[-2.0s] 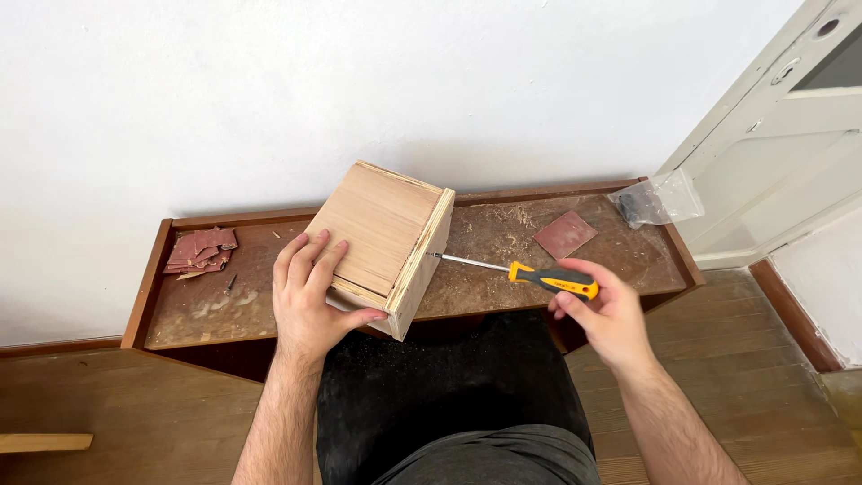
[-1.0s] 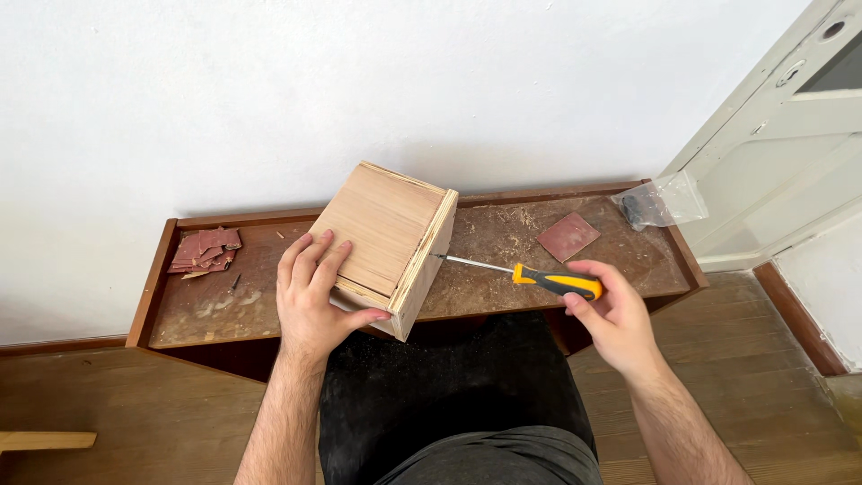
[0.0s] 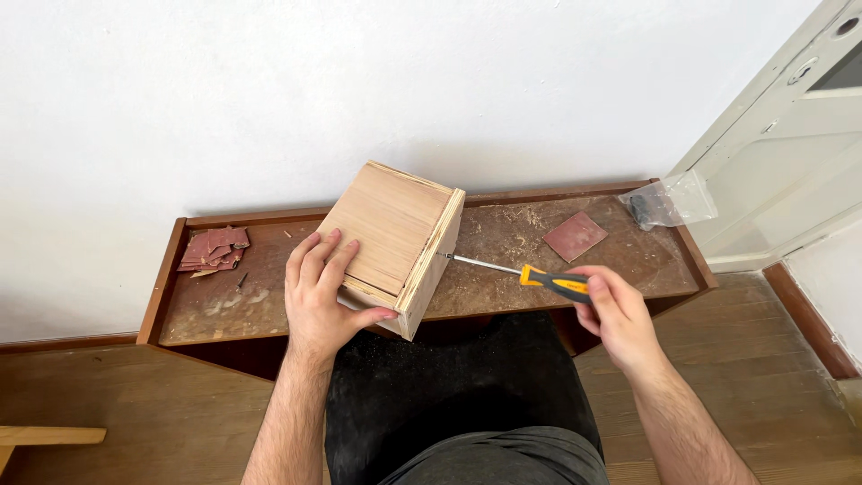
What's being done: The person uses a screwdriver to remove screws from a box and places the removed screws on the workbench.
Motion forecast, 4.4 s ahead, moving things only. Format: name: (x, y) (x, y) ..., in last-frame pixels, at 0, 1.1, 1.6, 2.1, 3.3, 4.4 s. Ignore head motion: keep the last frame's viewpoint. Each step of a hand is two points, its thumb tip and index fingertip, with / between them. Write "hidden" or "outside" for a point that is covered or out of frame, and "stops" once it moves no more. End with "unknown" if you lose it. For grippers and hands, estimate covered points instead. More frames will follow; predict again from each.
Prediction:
left hand: (402, 318)/(357, 245) (402, 313)/(356, 243) (401, 313)/(355, 244) (401, 313)/(355, 243) (512, 306)/(441, 247) (530, 325)/(483, 249)
right hand: (599, 273)/(568, 273) (596, 274)/(570, 271) (608, 268)/(562, 268) (567, 290)/(562, 263) (571, 292)/(587, 257) (580, 292)/(588, 280)

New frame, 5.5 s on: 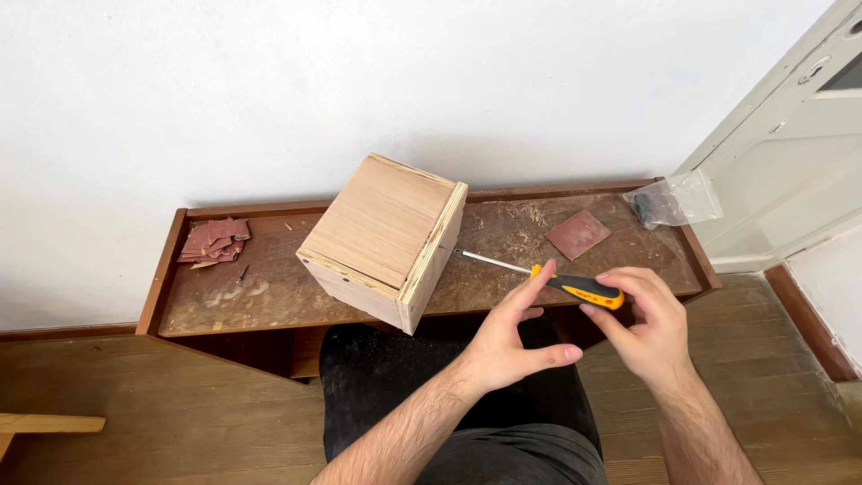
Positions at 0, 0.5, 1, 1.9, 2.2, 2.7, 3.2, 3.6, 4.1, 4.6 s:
plywood box: (385, 240) (385, 240) (385, 240) (385, 240) (385, 240) (384, 243) (366, 240) (368, 240) (371, 241) (362, 235)
yellow and black screwdriver: (556, 280) (555, 275) (579, 272) (563, 296) (538, 317) (520, 333) (519, 305) (519, 312) (515, 307) (507, 302)
small black screw: (451, 249) (453, 251) (368, 258) (245, 270) (250, 265) (259, 257) stops
small black screw: hidden hidden hidden hidden hidden (422, 317) (418, 290) (419, 292) (419, 293) (408, 288)
left hand: (580, 359)/(551, 263) (539, 309)/(488, 243) (526, 307)/(476, 235) (242, 281)/(240, 274) (265, 259)/(250, 248) (359, 295)/(326, 262) (354, 294)/(315, 281) (354, 293)/(315, 273) (310, 252)/(320, 259) (293, 248)/(303, 261)
right hand: (584, 304)/(600, 279) (592, 297)/(594, 269) (618, 293)/(633, 274) (605, 308)/(611, 282) (577, 331)/(586, 309) (557, 349)/(562, 328) (554, 318)/(562, 298) (556, 326)/(563, 305) (570, 284)/(534, 296) (534, 315)/(531, 288)

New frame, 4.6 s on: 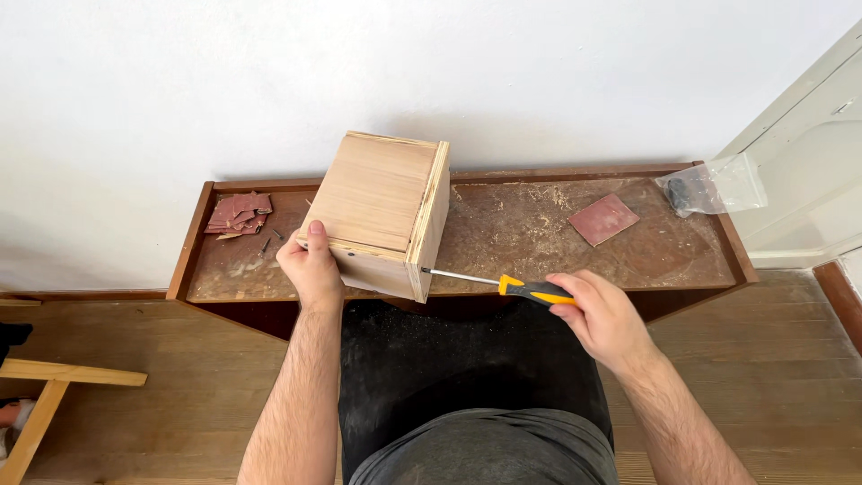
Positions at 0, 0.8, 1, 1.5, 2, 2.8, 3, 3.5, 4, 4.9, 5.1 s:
plywood box: (379, 214) (360, 204) stops
yellow and black screwdriver: (523, 288) (514, 249) (516, 242) (517, 246) (518, 242) (505, 252) (505, 257) (509, 252) (513, 254) (509, 261) (511, 261)
small black screw: (424, 269) (421, 248) (422, 247) (422, 246) (423, 245) (413, 252) stops
left hand: (313, 225)/(323, 238) (308, 218)/(318, 232) (308, 220)/(316, 234) (310, 218)/(317, 234) (312, 217)/(320, 235) (297, 220)/(304, 236) stops
right hand: (550, 303)/(549, 275) (552, 227)/(543, 259) (546, 241)/(545, 229) (560, 226)/(546, 252) (551, 233)/(536, 218) (561, 227)/(524, 241) (536, 239)/(530, 260) (541, 251)/(531, 239) (536, 270)/(546, 238) (553, 238)/(528, 250) (536, 274)/(531, 249)

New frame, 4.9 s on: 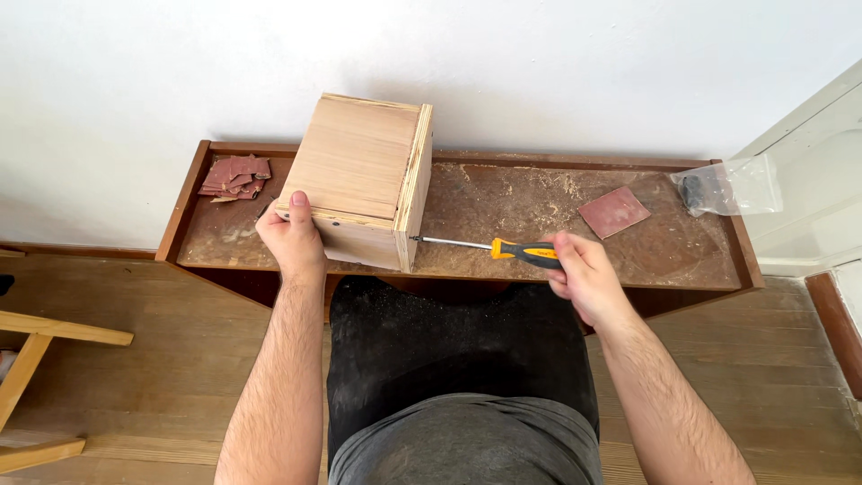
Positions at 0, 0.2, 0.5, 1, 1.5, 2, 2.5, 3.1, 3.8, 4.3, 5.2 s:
right hand: (562, 231)/(535, 241) (543, 267)/(540, 241) (556, 241)/(539, 229) (545, 266)/(559, 229) (538, 264)/(553, 238) (561, 242)/(548, 236) (560, 235)/(540, 239) (565, 236)/(544, 250) (551, 262)/(556, 237) (562, 239)/(543, 267) (548, 253)/(543, 234)

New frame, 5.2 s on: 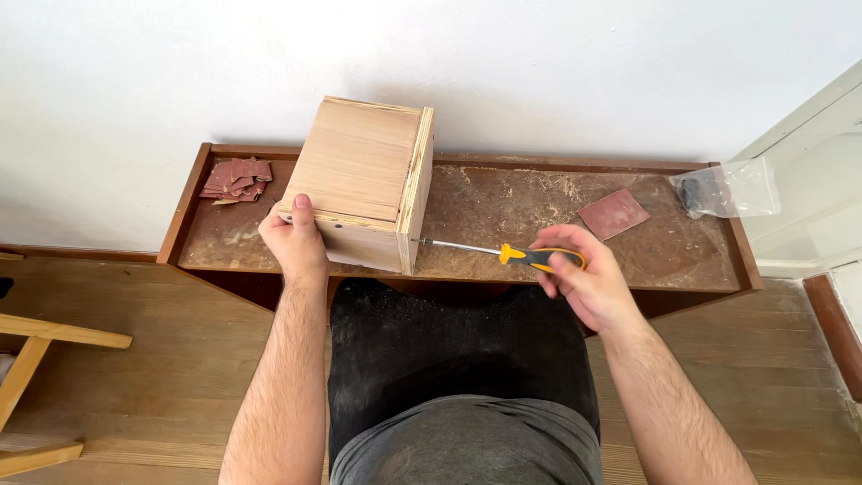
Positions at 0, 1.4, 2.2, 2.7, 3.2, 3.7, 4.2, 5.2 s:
plywood box: (360, 183) (363, 183) (363, 182) (364, 181) (367, 187) (367, 187) (367, 187) (386, 203)
yellow and black screwdriver: (523, 256) (529, 252) (535, 251) (579, 233) (606, 248) (574, 256) (576, 257) (557, 270)
left hand: (301, 190)/(305, 209) (301, 191)/(307, 208) (426, 245)/(423, 239) (433, 236)/(424, 242) (373, 269)/(379, 277) (269, 226)/(262, 228) (275, 239)/(277, 246) (377, 175)/(331, 149)
right hand: (549, 256)/(543, 236) (575, 231)/(551, 240) (559, 265)/(576, 246) (601, 248)/(629, 232) (631, 267)/(659, 248) (603, 271)/(624, 246) (607, 272)/(629, 247) (576, 285)/(602, 264)

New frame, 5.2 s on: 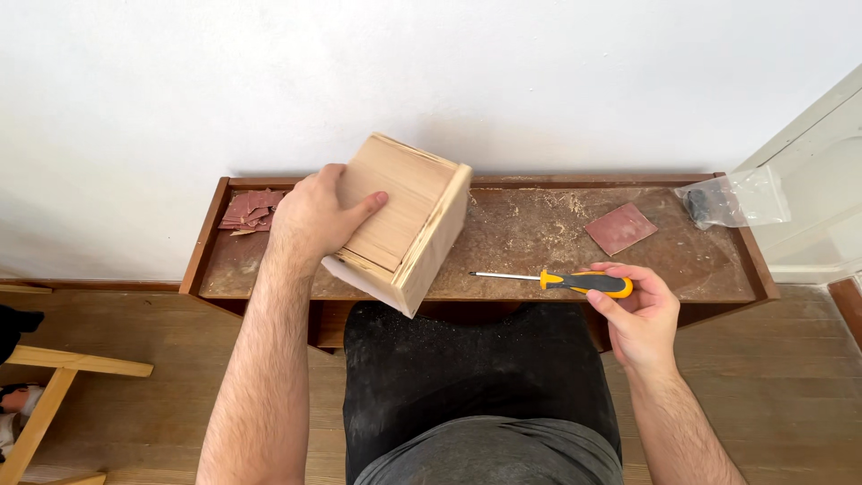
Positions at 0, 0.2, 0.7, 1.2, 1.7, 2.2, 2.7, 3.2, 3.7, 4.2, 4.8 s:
left hand: (384, 196)/(340, 173) (404, 192)/(374, 160) (438, 198)/(398, 156) stops
right hand: (583, 294)/(609, 272) (597, 285)/(624, 270) (588, 295)/(601, 276) (579, 295)/(590, 273) (570, 289)/(554, 304) (576, 284)/(541, 294) (564, 288)/(551, 287) (554, 299)/(566, 275) (560, 297)/(569, 280) (565, 293)/(546, 292) (569, 296)/(567, 280)

